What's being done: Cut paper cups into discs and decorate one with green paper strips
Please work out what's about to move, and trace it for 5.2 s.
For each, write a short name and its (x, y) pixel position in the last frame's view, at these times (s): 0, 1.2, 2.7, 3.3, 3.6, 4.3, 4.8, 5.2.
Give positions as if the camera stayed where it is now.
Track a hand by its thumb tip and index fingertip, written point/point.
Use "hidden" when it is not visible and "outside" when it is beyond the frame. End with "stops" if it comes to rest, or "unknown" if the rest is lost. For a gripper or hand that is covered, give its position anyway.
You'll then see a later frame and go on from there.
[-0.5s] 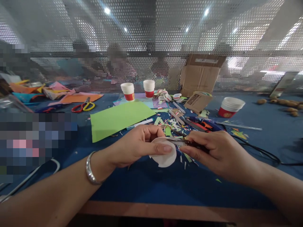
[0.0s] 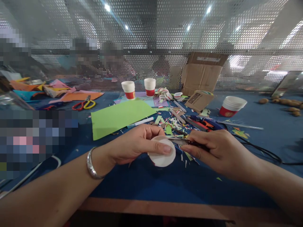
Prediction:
white paper cup base with red edge: (161, 150) (167, 152) (167, 145) (162, 145) (166, 143) (171, 131) (158, 117) (169, 130)
large scissors with red and yellow handles: (190, 143) (189, 142) (188, 141) (191, 131) (187, 138) (195, 130) (191, 134) (192, 129)
left hand: (176, 151)/(161, 147) (182, 153)/(176, 154) (178, 138)/(175, 140) (173, 136)/(168, 137) (176, 136)/(171, 130) (172, 128)/(168, 125) (161, 118)/(161, 109) (171, 133)/(171, 120)
right hand: (182, 146)/(201, 155) (177, 148)/(179, 148) (178, 145)/(178, 146) (178, 132)/(179, 132) (177, 140)/(178, 143) (184, 131)/(187, 134) (180, 135)/(184, 140) (177, 129)/(179, 134)

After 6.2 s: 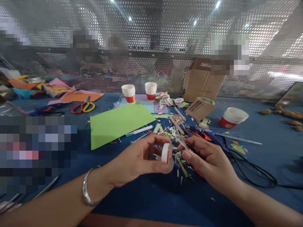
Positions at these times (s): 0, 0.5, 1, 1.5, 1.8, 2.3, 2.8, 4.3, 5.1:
white paper cup base with red edge: (166, 154) (162, 148) (160, 147) (162, 149) (162, 150) (160, 146) (161, 146) (165, 166) (164, 166)
large scissors with red and yellow handles: (192, 154) (187, 157) (186, 158) (186, 158) (186, 159) (187, 157) (186, 159) (186, 160) (185, 152)
left hand: (173, 167)/(170, 144) (165, 157)/(169, 139) (159, 155)/(169, 141) (155, 155)/(170, 143) (156, 156)/(171, 145) (164, 158)/(166, 136) (164, 158)/(169, 137) (173, 165)/(170, 173) (174, 165)/(173, 172)
right hand: (179, 151)/(182, 156) (177, 157)/(182, 169) (178, 156)/(185, 171) (178, 157)/(187, 173) (178, 160)/(191, 174) (180, 158)/(191, 172) (177, 162)/(192, 173) (171, 161)/(177, 164) (170, 159)/(175, 162)

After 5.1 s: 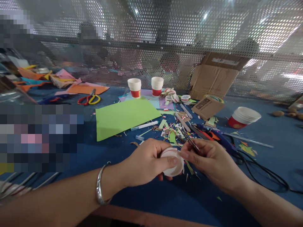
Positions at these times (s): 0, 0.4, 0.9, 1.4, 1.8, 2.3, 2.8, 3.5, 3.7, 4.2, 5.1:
white paper cup base with red edge: (172, 161) (170, 160) (172, 161) (169, 149) (169, 150) (170, 150) (171, 155) (171, 156) (167, 151) (169, 151) (169, 159)
large scissors with red and yellow handles: (195, 148) (195, 148) (196, 146) (197, 153) (198, 157) (201, 159) (201, 163) (199, 148) (196, 148) (195, 153) (194, 157)
left hand: (183, 161)/(180, 168) (182, 159)/(178, 168) (186, 159)/(183, 166) (179, 148)/(174, 144) (180, 154)/(177, 154) (181, 157)/(176, 159) (180, 160)/(177, 161) (184, 156)/(177, 156) (180, 151)/(175, 150) (180, 149)/(178, 150) (184, 161)/(179, 159)
right hand: (179, 155)/(183, 158) (177, 155)/(182, 157) (181, 149)/(184, 154) (183, 152)/(185, 156) (183, 159)/(189, 162) (186, 162)/(195, 168) (186, 166)/(195, 169) (188, 146)/(197, 158) (185, 147)/(192, 157) (182, 153)/(192, 163) (176, 157)/(181, 161)

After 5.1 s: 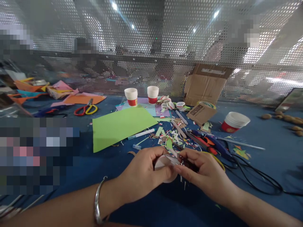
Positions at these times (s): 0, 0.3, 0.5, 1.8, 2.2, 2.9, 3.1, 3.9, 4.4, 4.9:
white paper cup base with red edge: (166, 168) (166, 169) (166, 169) (163, 179) (153, 173) (149, 179) (149, 181) (140, 173) stops
large scissors with red and yellow handles: (189, 165) (189, 163) (189, 164) (189, 159) (183, 169) (184, 176) stops
patterned paper disc with green paper pieces (turtle): (180, 105) (180, 105) (180, 105) (180, 105) (180, 105) (180, 105) (179, 105) (167, 121) (149, 129) (157, 135)
left hand: (180, 169)/(176, 167) (179, 169)/(178, 166) (178, 168)/(175, 169) (172, 181)/(173, 172) (163, 165)/(164, 167) (160, 167)/(158, 174) (159, 171)/(158, 175) (159, 140)/(156, 136) (154, 134)/(151, 137) (159, 137)/(157, 139)
right hand: (173, 165)/(179, 169) (173, 163)/(178, 169) (171, 165)/(179, 169) (175, 159)/(179, 163) (178, 172)/(176, 171) (187, 109)/(187, 106) (183, 107)/(185, 103) (175, 128)/(172, 124) (165, 140)/(165, 133) (165, 142)/(167, 133)

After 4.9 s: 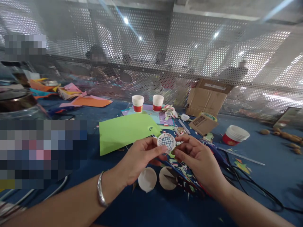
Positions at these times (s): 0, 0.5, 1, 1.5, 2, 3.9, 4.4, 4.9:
patterned paper disc with green paper pieces (turtle): (166, 143) (155, 131) (161, 135) (165, 141) (165, 144) (183, 115) stops
left hand: (168, 144)/(165, 146) (159, 134)/(157, 135) (162, 137)/(160, 139) (167, 144)/(165, 144) (171, 148)/(164, 150) (179, 190)/(162, 193) (176, 186)/(160, 190) (158, 164)/(151, 164)
right hand: (173, 150)/(175, 141) (176, 148)/(177, 141) (176, 147)/(176, 148) (173, 148)/(176, 152) (169, 148)/(174, 155) (188, 113)/(188, 113) (183, 151)/(186, 157) (183, 182)/(187, 187)

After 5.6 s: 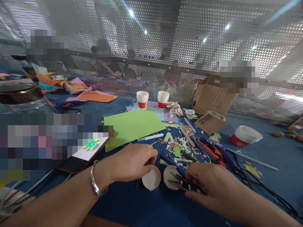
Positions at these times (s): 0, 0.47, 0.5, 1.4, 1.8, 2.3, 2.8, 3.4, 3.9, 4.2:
white paper cup base with red edge: (151, 178) (160, 160) (161, 159) (173, 156) (174, 157) (173, 162) (174, 166) (173, 175) (166, 153) (166, 153)
large scissors with red and yellow handles: (192, 186) (195, 176) (195, 175) (200, 156) (199, 156) (198, 158) (197, 158) (197, 163) (196, 153) (198, 154)
left hand: (151, 166)/(150, 167) (159, 151)/(156, 152) (160, 150)/(158, 150) (176, 154)/(172, 146) (181, 160)/(178, 146) (181, 165)/(178, 153) (184, 167)/(180, 157) (181, 173)/(179, 167) (173, 147)/(167, 139) (175, 148)/(169, 141)
right hand: (190, 191)/(192, 188) (191, 178)/(193, 177) (190, 177)/(193, 176) (183, 156)/(184, 161) (182, 159)/(182, 159) (182, 162)/(181, 161) (180, 167)/(183, 166) (180, 169)/(184, 170) (181, 154)/(183, 162) (186, 152)/(187, 165)

